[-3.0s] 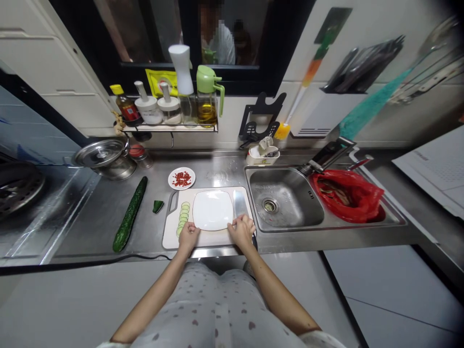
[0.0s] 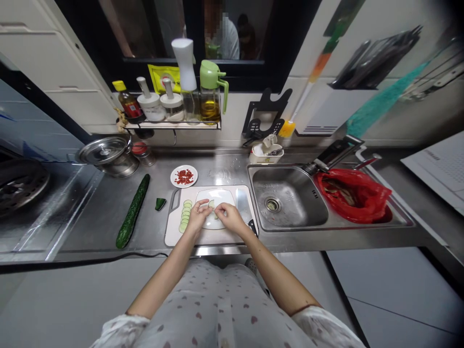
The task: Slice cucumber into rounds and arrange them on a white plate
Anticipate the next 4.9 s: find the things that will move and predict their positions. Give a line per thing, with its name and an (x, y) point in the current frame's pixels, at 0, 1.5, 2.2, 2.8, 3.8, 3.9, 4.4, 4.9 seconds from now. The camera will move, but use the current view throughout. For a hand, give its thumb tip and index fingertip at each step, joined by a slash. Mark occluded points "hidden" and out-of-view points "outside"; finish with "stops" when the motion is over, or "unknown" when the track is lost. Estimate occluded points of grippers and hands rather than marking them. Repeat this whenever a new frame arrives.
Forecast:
thin cucumber slice: (213, 209) (213, 204) (213, 199) stops
left hand: (214, 207)/(209, 200) (212, 206)/(213, 203) (212, 197)/(213, 197) (212, 195)/(212, 195) (212, 195)/(212, 193) (211, 195)/(212, 192) (189, 210)/(189, 206) (185, 228)/(178, 227)
right hand: (216, 210)/(215, 213) (217, 212)/(214, 208) (216, 204)/(215, 202) (215, 201)/(215, 201) (216, 201)/(216, 201) (216, 201)/(216, 200) (220, 209)/(218, 207) (219, 219)/(217, 218)

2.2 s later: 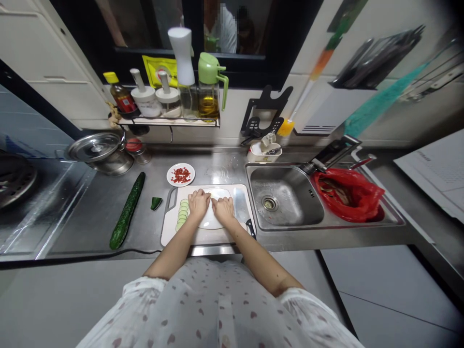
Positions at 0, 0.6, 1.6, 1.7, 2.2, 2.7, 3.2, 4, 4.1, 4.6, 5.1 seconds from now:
thin cucumber slice: (179, 227) hidden hidden hidden hidden (180, 227) (180, 225) (206, 213) (207, 214) (209, 215) (211, 216)
left hand: (210, 197)/(211, 196) (209, 195)/(210, 194) (209, 194)/(210, 193) (209, 194)/(209, 191) (186, 209)/(186, 205) (181, 228)/(174, 227) (181, 225)/(178, 225) (206, 211)/(203, 210) (204, 209)/(202, 210) (207, 208)/(211, 209) (212, 213)/(210, 203)
right hand: (214, 203)/(212, 201) (213, 201)/(213, 200) (213, 201)/(213, 201) (214, 200)/(214, 199) (217, 209)/(216, 207) (217, 219)/(215, 218) (216, 219)/(214, 218) (207, 208)/(206, 209) (208, 207)/(207, 208) (211, 208)/(211, 210) (213, 210)/(214, 213)

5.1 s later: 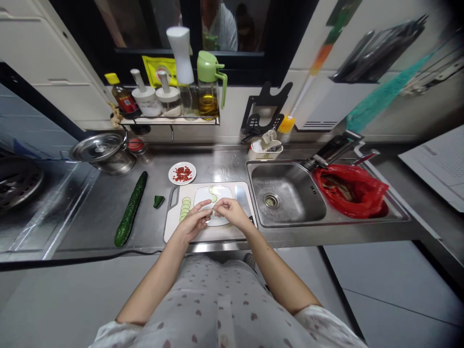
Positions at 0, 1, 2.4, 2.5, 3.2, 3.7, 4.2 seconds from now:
thin cucumber slice: (212, 213) (215, 207) (213, 191) stops
left hand: (213, 210)/(212, 200) (213, 209)/(211, 199) (208, 194)/(210, 189) (208, 194)/(210, 189) (211, 192)/(208, 188) stops
right hand: (214, 207)/(215, 209) (216, 204)/(219, 206) (218, 190)/(217, 188) (218, 190)/(217, 188) (221, 189)/(224, 187) (221, 191)/(225, 188) (217, 196)/(220, 193)

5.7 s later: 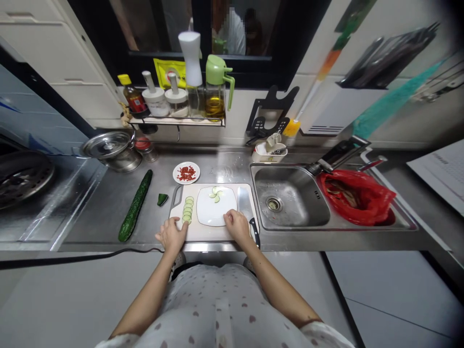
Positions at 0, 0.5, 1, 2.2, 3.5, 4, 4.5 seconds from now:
thin cucumber slice: (186, 221) (186, 220) (206, 216) (218, 210) (225, 212) (227, 210) (228, 206)
left hand: (185, 221)/(179, 220) (185, 221)/(183, 221) (206, 217)/(202, 210) (220, 213)/(216, 202) (225, 213)/(226, 209) (226, 210)/(226, 206) (227, 205)/(227, 202)
right hand: (226, 214)/(226, 218) (227, 216)/(227, 220) (211, 215)/(208, 209) (224, 214)/(222, 217) (229, 219)/(228, 219) (229, 217)/(228, 216) (230, 212)/(230, 211)

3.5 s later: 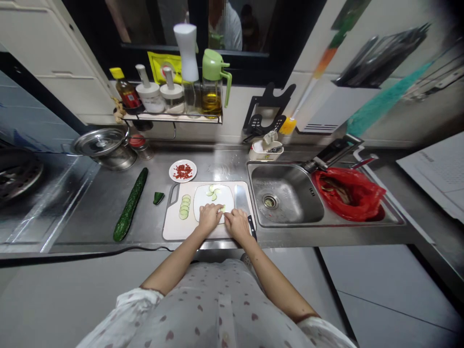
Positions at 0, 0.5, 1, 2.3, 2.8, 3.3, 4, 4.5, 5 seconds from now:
left hand: (222, 211)/(223, 207) (223, 208)/(224, 204) (224, 203)/(224, 200) (224, 200)/(224, 197) (224, 200)/(224, 197) (224, 200)/(224, 197) (215, 211)/(215, 208) (195, 217)/(194, 214) (182, 217)/(175, 215)
right hand: (226, 217)/(225, 216) (226, 214)/(225, 214) (227, 209)/(227, 209) (228, 208)/(228, 206) (228, 208)/(228, 206) (228, 208)/(228, 206) (217, 219)/(217, 221) stops

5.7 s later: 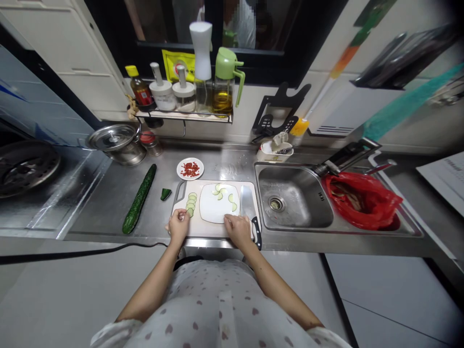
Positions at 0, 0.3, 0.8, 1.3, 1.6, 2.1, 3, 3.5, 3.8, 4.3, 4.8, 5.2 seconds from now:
thin cucumber slice: (189, 213) (195, 208) (210, 202) (211, 195) (213, 195) (213, 193) (217, 195) (229, 200) (230, 200) stops
left hand: (188, 213)/(186, 212) (194, 208)/(191, 206) (209, 203)/(206, 201) (208, 198)/(205, 194) (204, 193)/(212, 199) (212, 193)/(211, 188) (216, 199)/(211, 192) (225, 203)/(222, 200) (226, 203)/(224, 201) (225, 203)/(225, 202) (226, 201)/(228, 198) (226, 201)/(231, 200)
right hand: (226, 217)/(224, 219) (224, 210)/(222, 211) (213, 202)/(211, 196) (216, 194)/(216, 198) (217, 193)/(216, 196) (217, 196)/(218, 199) (223, 195)/(223, 197) (233, 196)/(232, 198) (235, 196)/(235, 197) (234, 198)/(235, 199) (239, 196)/(239, 197) (235, 207)/(236, 209)

